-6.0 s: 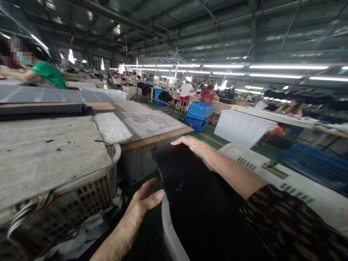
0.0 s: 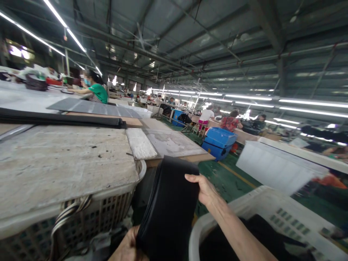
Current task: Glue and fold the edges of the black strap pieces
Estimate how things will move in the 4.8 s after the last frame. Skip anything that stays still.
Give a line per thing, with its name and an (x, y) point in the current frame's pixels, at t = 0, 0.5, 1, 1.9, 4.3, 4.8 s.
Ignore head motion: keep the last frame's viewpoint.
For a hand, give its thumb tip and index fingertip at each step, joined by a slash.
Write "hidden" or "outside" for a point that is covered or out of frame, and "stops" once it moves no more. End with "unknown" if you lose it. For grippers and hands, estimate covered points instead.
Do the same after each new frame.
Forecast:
stack of black strap pieces: (171, 207) (150, 202) (125, 225) (128, 238) (129, 245) (124, 253)
right hand: (187, 175)/(187, 174) (160, 217)/(157, 200) (144, 249)/(136, 211) (140, 213)/(147, 202) (146, 246)/(143, 242) (137, 247)/(128, 251)

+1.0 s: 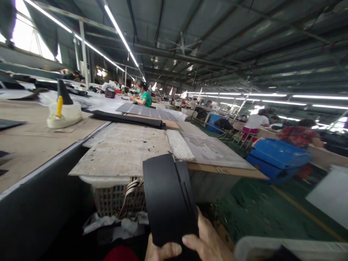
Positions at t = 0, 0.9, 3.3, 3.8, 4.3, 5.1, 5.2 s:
stack of black strap pieces: (172, 210) (173, 222) (175, 228) (171, 232) (173, 241) (172, 233) (170, 231)
right hand: (190, 237)/(181, 203) (185, 206)/(189, 199) (191, 235)/(189, 231) (185, 232)/(177, 231) (190, 260)/outside (192, 260)/outside (189, 250)/(200, 260)

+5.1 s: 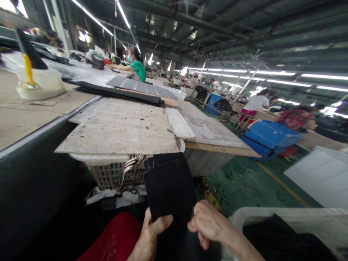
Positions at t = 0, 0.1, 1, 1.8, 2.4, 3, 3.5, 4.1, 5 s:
stack of black strap pieces: (173, 207) (171, 205) (178, 211) (183, 210) (170, 203) (178, 203) (178, 205) (186, 204) (175, 199)
left hand: (167, 218)/(165, 203) (165, 214)/(161, 201) (169, 225)/(165, 208) (178, 223)/(175, 213) (169, 217)/(166, 216) (170, 223)/(168, 215) (170, 232)/(171, 216) (177, 237)/(175, 220) (165, 224)/(165, 213)
right hand: (192, 228)/(202, 244) (189, 220)/(200, 229) (189, 198)/(191, 200) (195, 184)/(199, 181) (188, 216)/(183, 211) (191, 188)/(188, 188) (186, 198)/(184, 194) (196, 185)/(199, 183) (190, 194)/(193, 173)

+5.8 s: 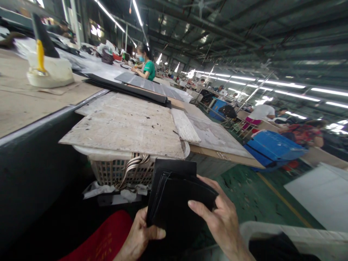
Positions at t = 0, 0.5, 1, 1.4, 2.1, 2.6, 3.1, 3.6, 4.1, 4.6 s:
stack of black strap pieces: (178, 207) (179, 209) (186, 211) (180, 207) (172, 212) (173, 214) (175, 216) (176, 217) (182, 219) (190, 222)
left hand: (165, 233)/(164, 219) (164, 234)/(163, 221) (167, 245)/(169, 216) (167, 234)/(169, 211) (170, 231)/(171, 217) (168, 237)/(169, 219) (170, 242)/(171, 223) (170, 249)/(171, 230) (173, 254)/(174, 238) (175, 258)/(171, 254)
right hand: (194, 198)/(198, 178) (193, 205)/(190, 186) (199, 199)/(201, 191) (196, 193)/(198, 177) (199, 187)/(197, 187) (199, 196)/(195, 182) (198, 201)/(197, 205) (204, 194)/(197, 192) (209, 189)/(205, 191) (208, 177)/(201, 166)

